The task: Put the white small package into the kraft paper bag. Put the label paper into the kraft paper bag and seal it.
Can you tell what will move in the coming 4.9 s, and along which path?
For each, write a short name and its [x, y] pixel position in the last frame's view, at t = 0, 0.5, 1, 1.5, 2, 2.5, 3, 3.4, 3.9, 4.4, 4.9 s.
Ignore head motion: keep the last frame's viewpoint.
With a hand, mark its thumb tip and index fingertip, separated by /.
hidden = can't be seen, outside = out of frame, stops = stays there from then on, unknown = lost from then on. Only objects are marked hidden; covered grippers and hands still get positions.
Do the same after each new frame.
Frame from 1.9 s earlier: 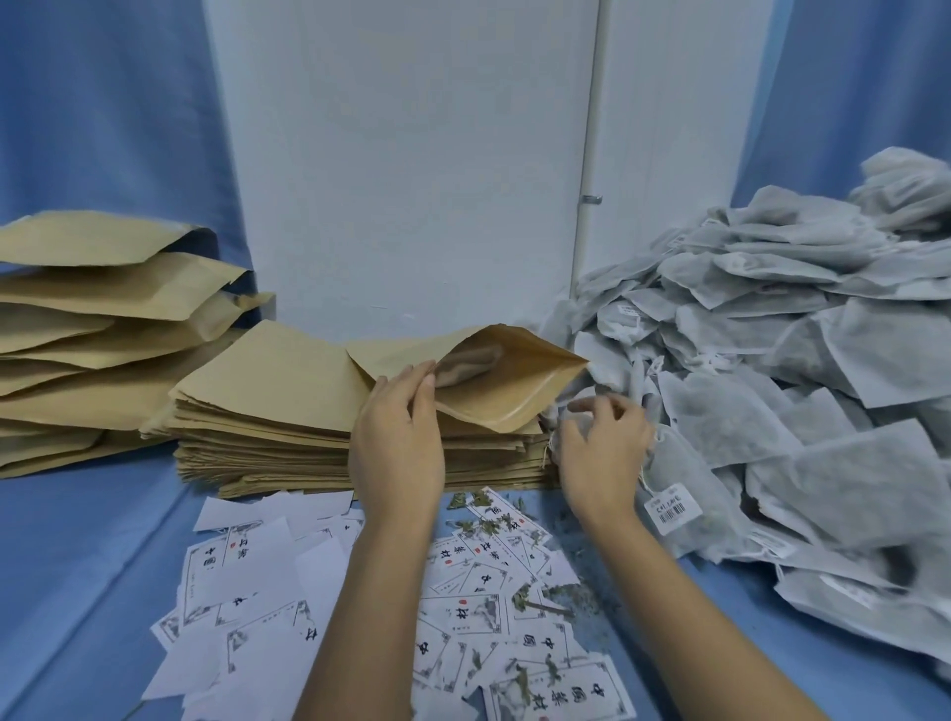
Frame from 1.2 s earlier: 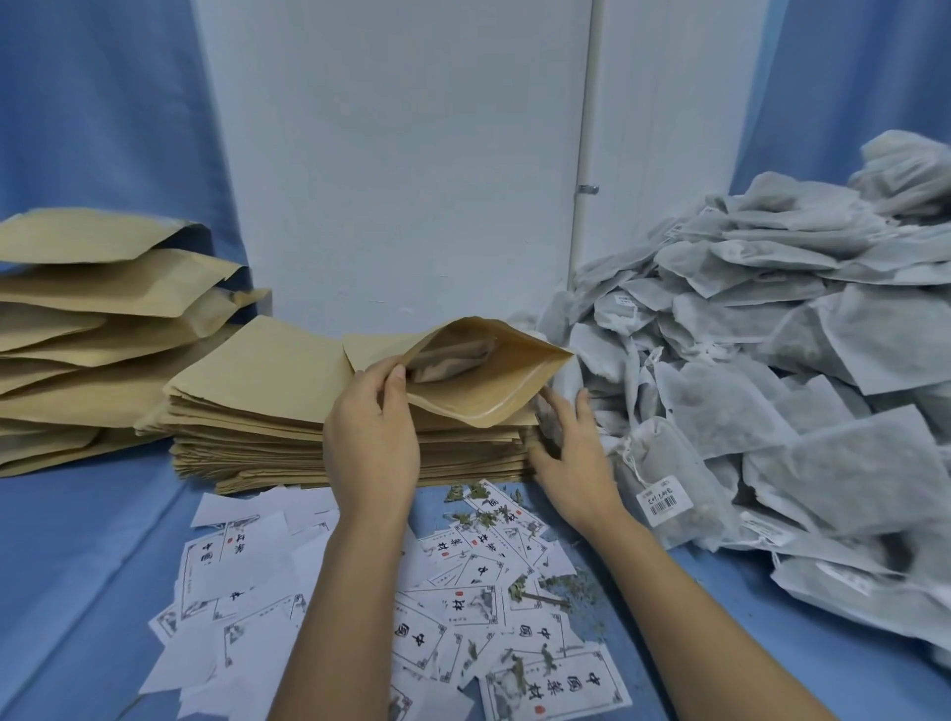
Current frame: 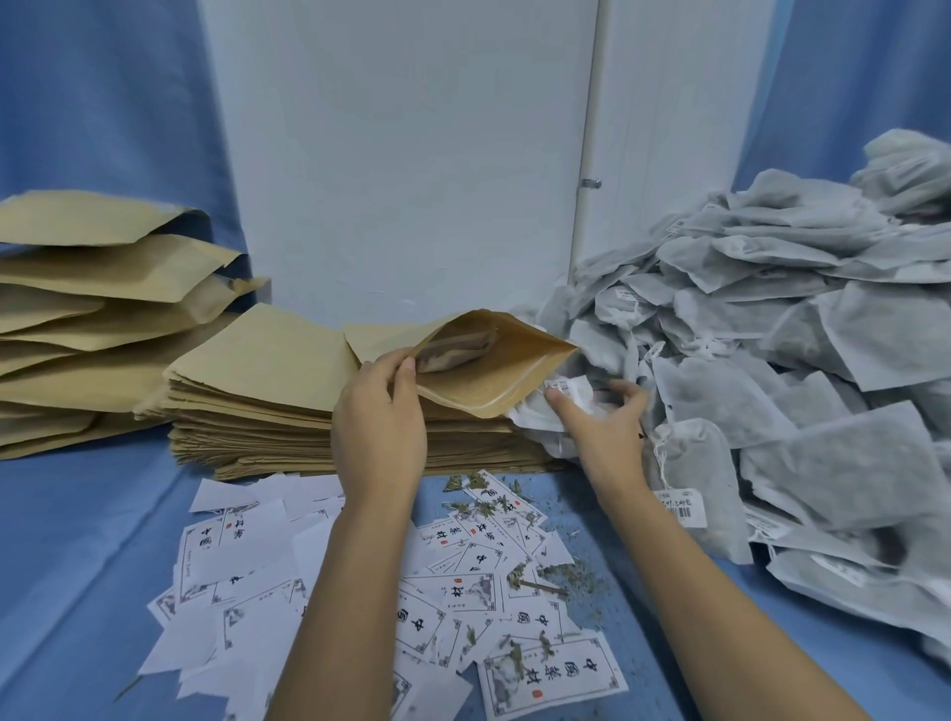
kraft paper bag: [464, 361] [464, 364] [441, 355] [456, 354] [481, 353] [479, 354] [483, 361] [481, 364] [483, 366] [481, 364] [474, 363]
white herb sachet: [559, 413] [589, 427] [495, 376] [469, 369] [486, 376] [488, 368] [490, 358] [488, 358] [489, 358] [487, 358] hidden
printed paper label: hidden hidden hidden hidden hidden hidden [479, 523] [481, 528] [489, 526] [497, 503] [488, 373]
left hand: [395, 359]/[411, 348] [405, 364]/[420, 352] [431, 365]/[439, 349] [425, 360]/[432, 342] [441, 364]/[449, 347] [435, 359]/[443, 338] [415, 361]/[423, 350] [395, 371]/[404, 359] [395, 376]/[405, 363] [391, 378]/[404, 365] [405, 376]/[420, 366]
right hand: [549, 391]/[598, 384] [590, 391]/[580, 418] [537, 352]/[506, 354] [483, 346]/[480, 355] [490, 376]/[477, 367] [486, 360]/[482, 370] [484, 504]/[455, 501] [489, 545]/[455, 490] [489, 535]/[454, 456] [470, 476]/[456, 466] [509, 362]/[492, 354]

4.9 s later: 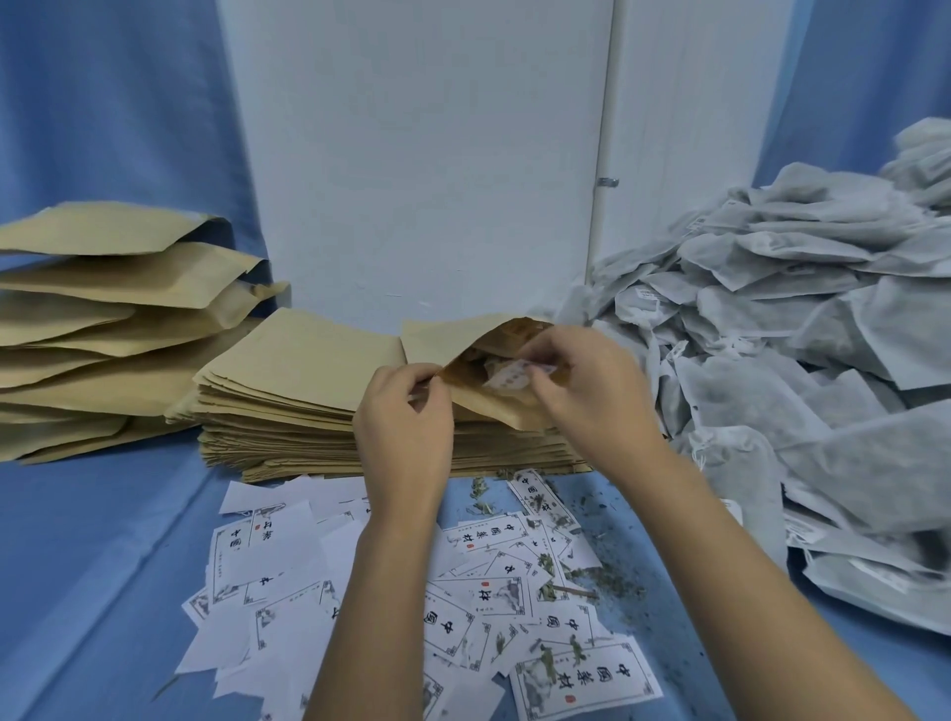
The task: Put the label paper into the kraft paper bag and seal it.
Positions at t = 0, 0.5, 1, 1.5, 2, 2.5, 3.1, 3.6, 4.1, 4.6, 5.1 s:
kraft paper bag: [498, 364] [518, 360] [523, 359] [525, 364] [526, 366] [520, 366] [511, 368] [509, 367] [497, 367] [473, 369] [442, 372]
left hand: [429, 379]/[444, 368] [458, 378]/[470, 378] [454, 371]/[443, 372] [497, 424]/[488, 433] [501, 415]/[497, 429] [496, 413]/[488, 419] [487, 416]/[476, 419] [450, 403]/[442, 413] [494, 399]/[502, 421] [480, 402]/[483, 417] [495, 406]/[501, 426]
right hand: [534, 363]/[516, 356] [508, 389]/[503, 407] [484, 377]/[496, 449] [501, 414]/[513, 435] [508, 410]/[511, 430] [524, 405]/[533, 415] [543, 403]/[549, 418] [526, 408]/[528, 420] [503, 406]/[518, 425] [508, 405]/[525, 422] [500, 411]/[508, 428]

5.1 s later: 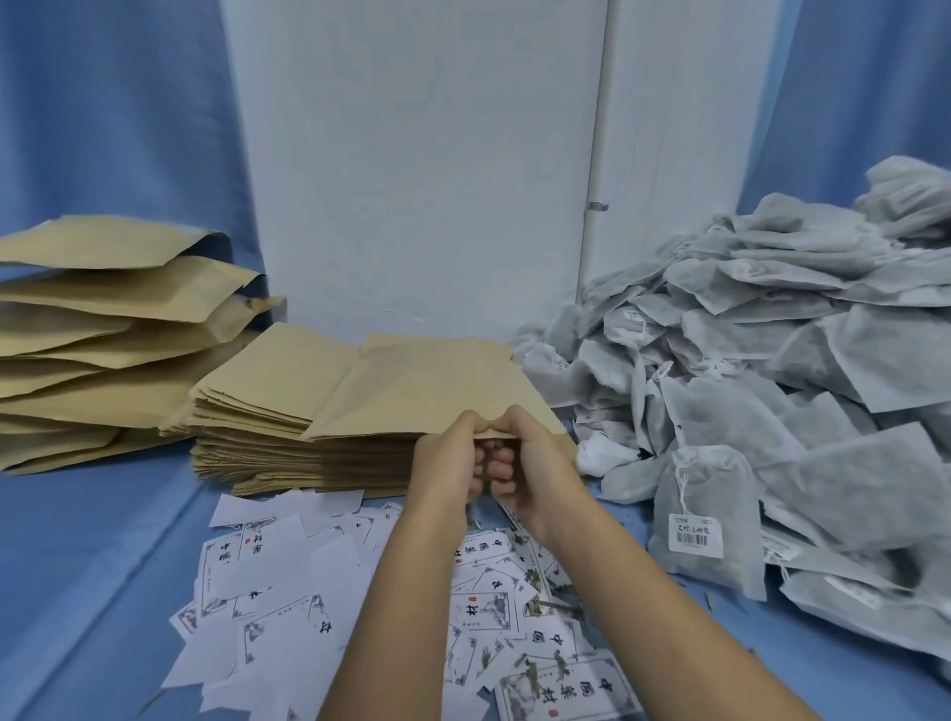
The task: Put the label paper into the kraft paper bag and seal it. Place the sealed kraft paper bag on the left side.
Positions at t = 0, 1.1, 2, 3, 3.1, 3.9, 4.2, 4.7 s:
kraft paper bag: [434, 389] [404, 388] [446, 392] [101, 187] [92, 231] [79, 216] stops
kraft paper bag: [278, 372] [278, 372] [278, 372] [278, 372] [278, 372] [278, 372] [361, 372] [379, 383]
left hand: [485, 423]/[490, 442] [437, 421]/[444, 438] [317, 409]/[364, 423] [106, 223]/[113, 218] [96, 243]/[113, 253] [207, 303]/[205, 294] [337, 416]/[351, 385] [254, 393]/[297, 391]
right hand: [490, 428]/[497, 445] [500, 427]/[502, 435] [563, 438]/[558, 442] [202, 227]/[194, 227] [182, 243]/[175, 243] [257, 323]/[244, 310] [362, 425]/[383, 411] [462, 419]/[439, 418]

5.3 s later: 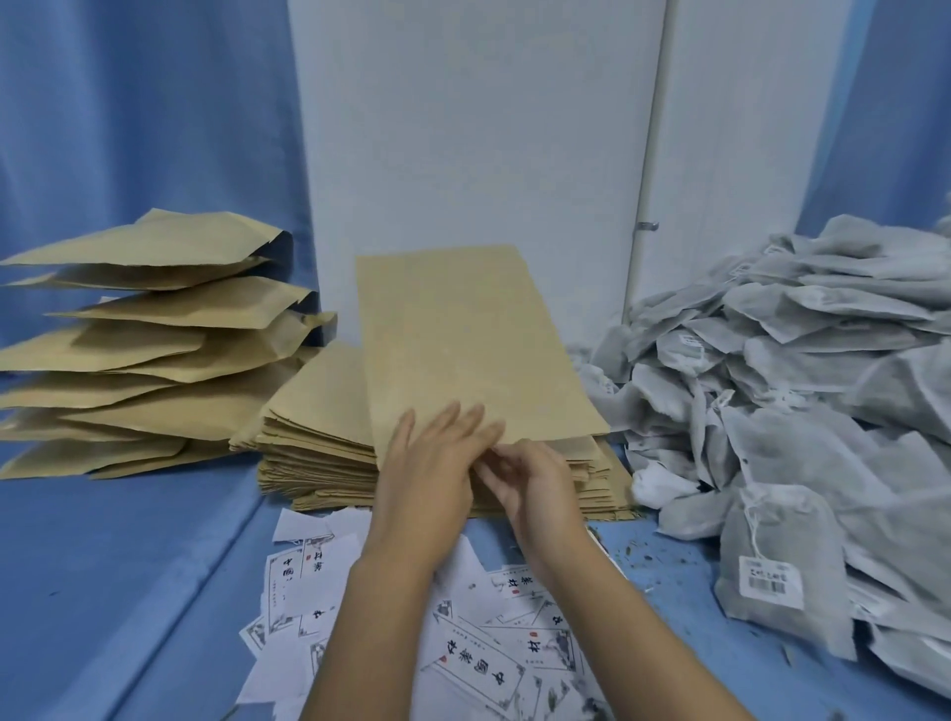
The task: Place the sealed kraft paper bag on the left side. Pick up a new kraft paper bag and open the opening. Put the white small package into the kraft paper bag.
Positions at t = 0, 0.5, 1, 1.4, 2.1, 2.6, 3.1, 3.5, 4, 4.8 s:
kraft paper bag: [465, 349] [480, 412] [493, 418] [502, 421] [531, 328] [494, 411] [501, 424] [529, 426] [555, 421] [670, 431]
white herb sachet: [661, 485] [661, 485] [661, 485] [661, 485] [661, 485] [661, 485] [661, 485] [661, 485] [653, 479] [638, 468]
left hand: [453, 448]/[503, 398] [475, 449]/[486, 431] [482, 447]/[484, 409] [441, 470]/[461, 418] [460, 409]/[482, 430] [438, 476]/[442, 441] [422, 402]/[377, 361] [459, 410]/[465, 381] [449, 400]/[450, 384] [481, 391]/[489, 390]
right hand: [494, 453]/[496, 447] [498, 473]/[509, 462] [504, 479]/[512, 467] [521, 449]/[508, 444] [510, 445]/[470, 379] [558, 457]/[516, 388] [553, 421]/[566, 374] [560, 411]/[572, 375] [647, 418]/[624, 401] [676, 486]/[649, 446]

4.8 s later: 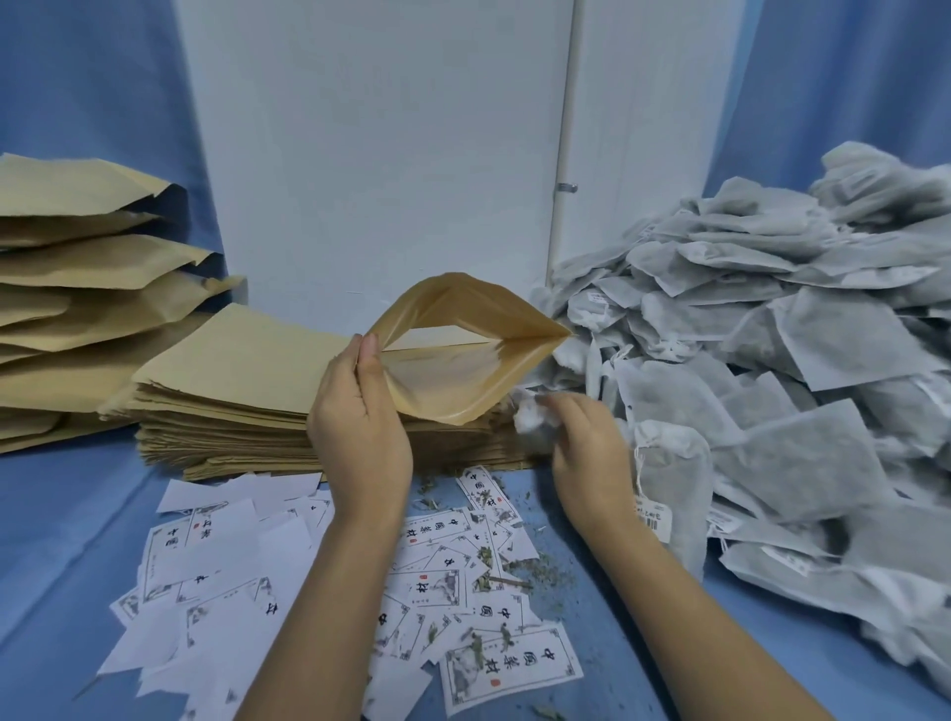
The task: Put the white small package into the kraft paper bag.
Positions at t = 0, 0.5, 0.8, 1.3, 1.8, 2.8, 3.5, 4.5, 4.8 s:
kraft paper bag: [461, 348] [442, 336] [444, 341] [439, 343] [399, 330] [371, 347] [420, 352] [510, 361] [510, 364]
white herb sachet: [536, 418] [527, 437] [511, 447] [499, 456] [475, 470] [427, 390] [403, 379] [488, 357] [488, 357]
white herb sachet: [672, 491] [672, 491] [672, 491] [672, 491] [672, 491] hidden hidden [637, 523] [618, 544]
left hand: [359, 341]/[377, 344] [334, 335]/[364, 349] [337, 338]/[367, 350] [330, 340]/[361, 357] [291, 338]/[312, 337] [367, 366]/[372, 352] [385, 356]/[389, 353] [438, 361]/[438, 344] [436, 364]/[447, 350]
right hand: [570, 433]/[546, 396] [546, 405]/[553, 404] [527, 409]/[528, 410] [519, 403]/[514, 395] [491, 423]/[491, 422] [461, 349]/[440, 349] [421, 353]/[428, 384] [604, 443]/[601, 434] [598, 464]/[575, 466]

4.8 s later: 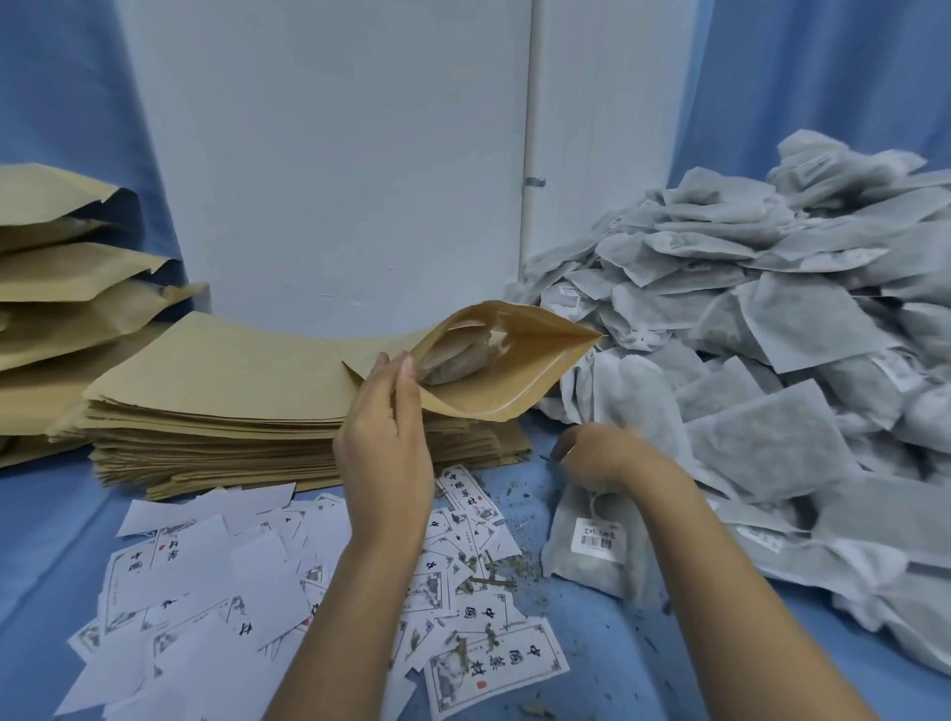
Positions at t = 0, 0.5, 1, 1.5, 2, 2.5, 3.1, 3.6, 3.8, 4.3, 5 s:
kraft paper bag: [483, 361] [482, 364] [481, 365] [429, 350] [383, 364] [403, 357] [415, 357] [411, 364] [412, 365] [411, 367] [397, 362]
white herb sachet: [459, 355] [455, 356] [456, 356] [405, 342] hidden hidden hidden hidden hidden hidden hidden
white herb sachet: [599, 535] [600, 396] [619, 403] [580, 380] [496, 383] hidden hidden hidden hidden hidden hidden
white herb sachet: hidden hidden hidden hidden hidden [547, 380] [547, 380] [560, 373] [555, 369] [509, 427] [443, 399]
left hand: [406, 365]/[418, 350] [398, 368]/[405, 359] [398, 369]/[403, 353] [350, 365]/[354, 343] [378, 380]/[381, 361] [390, 376]/[392, 355] [393, 372]/[395, 353] [355, 367]/[363, 360] [350, 367]/[355, 362] [345, 368]/[348, 362] [355, 374]/[362, 365]
right hand: [576, 457]/[554, 459] [636, 395]/[625, 409] [608, 399]/[653, 400] [580, 364]/[603, 322] [513, 364]/[473, 339] [418, 355]/[403, 364] [410, 359]/[398, 384] [541, 429]/[550, 396] [559, 407]/[561, 368] [488, 442]/[511, 403] [466, 372]/[443, 369]

